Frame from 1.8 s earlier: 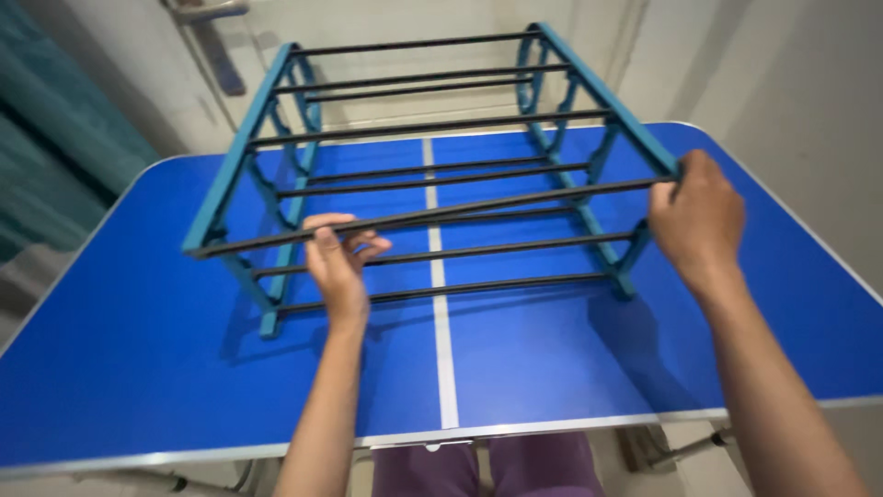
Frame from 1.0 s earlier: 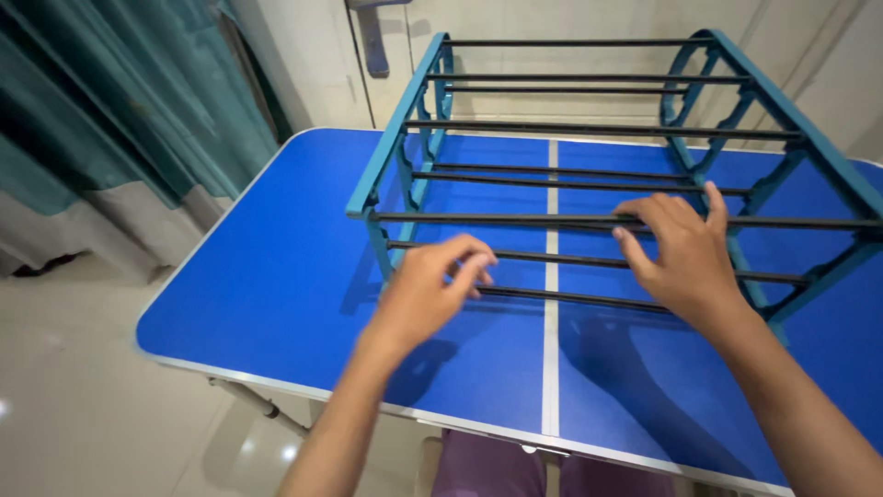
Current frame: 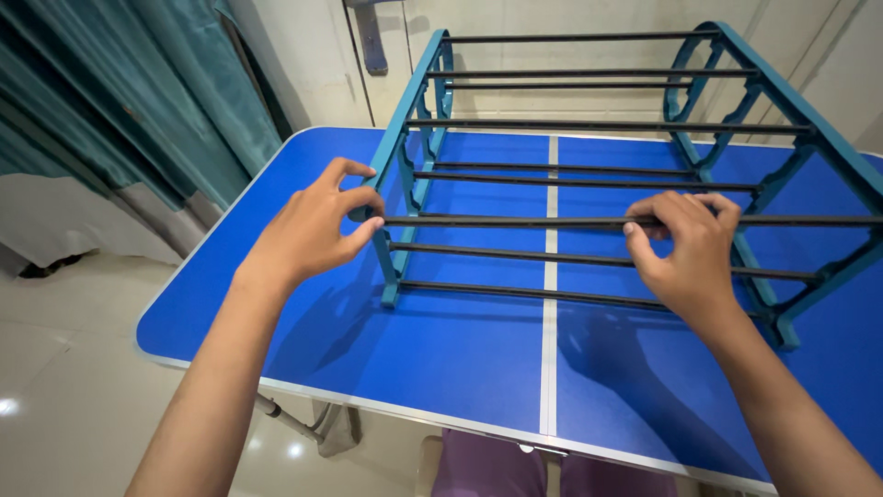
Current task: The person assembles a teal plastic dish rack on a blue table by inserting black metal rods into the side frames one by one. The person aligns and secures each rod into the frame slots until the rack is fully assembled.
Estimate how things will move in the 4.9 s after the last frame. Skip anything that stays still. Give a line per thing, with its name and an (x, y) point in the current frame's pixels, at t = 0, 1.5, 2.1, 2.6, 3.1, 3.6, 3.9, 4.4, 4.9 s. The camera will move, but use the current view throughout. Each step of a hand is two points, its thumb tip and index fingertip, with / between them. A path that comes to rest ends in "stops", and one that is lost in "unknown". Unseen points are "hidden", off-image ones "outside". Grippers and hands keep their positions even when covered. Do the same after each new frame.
black metal rod: (628, 221) (639, 222) (639, 220) (645, 219) (646, 218) (638, 214) (622, 212) (605, 210) (615, 210)
left hand: (379, 226)/(377, 215) (400, 207)/(383, 196) (394, 204)/(385, 193) (391, 203)/(385, 192) (390, 206)/(384, 190) (389, 200)/(368, 172) (388, 201)/(368, 175) (390, 203)/(370, 175) (385, 199)/(377, 181)
right hand: (630, 229)/(634, 224) (613, 227)/(638, 232) (612, 225)/(637, 226) (610, 221)/(635, 222) (609, 221)/(634, 223) (606, 219)/(610, 214) (526, 215)/(527, 204) (503, 207)/(505, 201) (498, 207)/(500, 202)

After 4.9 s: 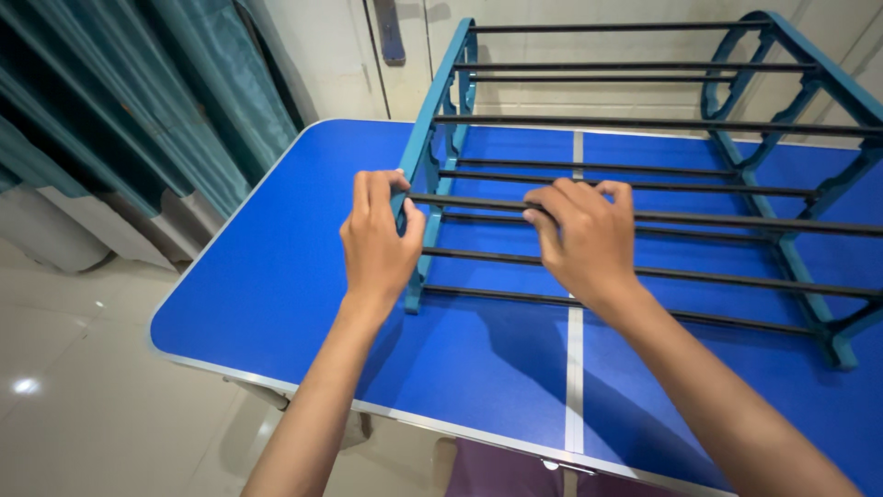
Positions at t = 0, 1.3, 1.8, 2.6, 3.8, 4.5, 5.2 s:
teal plastic rack with black rods: (617, 171) (628, 168) (627, 172) (612, 164) (609, 163) (604, 221) (590, 206)
black metal rod: (655, 217) (644, 302) stops
left hand: (408, 202)/(400, 184) (402, 190)/(392, 149) (415, 211)/(401, 169) (442, 240)/(425, 227) (445, 262)/(407, 243) (355, 284)/(371, 282) (371, 87)/(391, 74)
right hand: (527, 212)/(529, 206) outside outside (795, 281)/(847, 276) (794, 315)/(820, 309) outside outside

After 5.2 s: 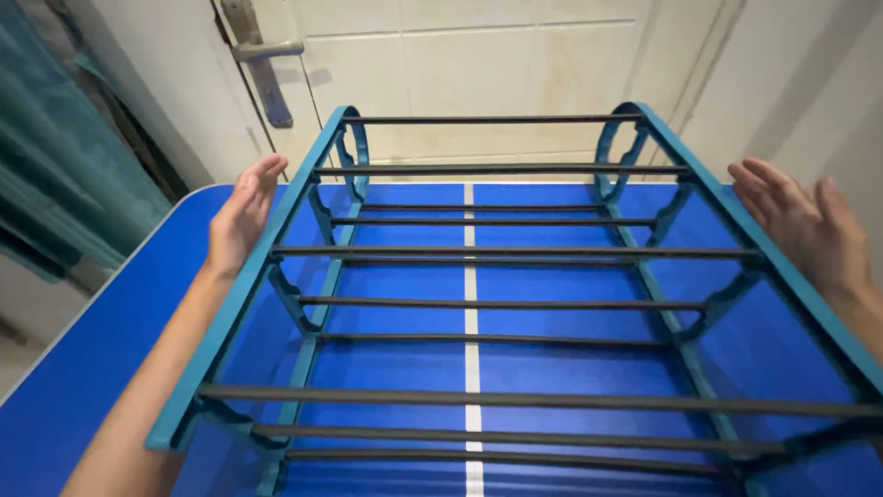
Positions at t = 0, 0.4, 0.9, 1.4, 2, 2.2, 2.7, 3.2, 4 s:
teal plastic rack with black rods: (494, 276) (499, 260) (504, 264) (498, 269) (504, 272) (507, 270) (507, 276) (510, 277) (555, 172)
left hand: (251, 178)/(277, 158) (272, 180)/(298, 152) (271, 190)/(288, 154) (277, 219)/(297, 207) (297, 242)/(328, 228) (313, 263)/(334, 244) (305, 273)/(324, 256) (245, 193)/(296, 211) (295, 151)/(268, 113)
right hand: (823, 179)/(743, 169) (771, 183)/(759, 161) (819, 186)/(767, 163) (768, 237)/(718, 214) (724, 263)/(684, 249) (717, 270)/(677, 255) (718, 276)/(676, 262) (824, 211)/(747, 229) (853, 190)/outside

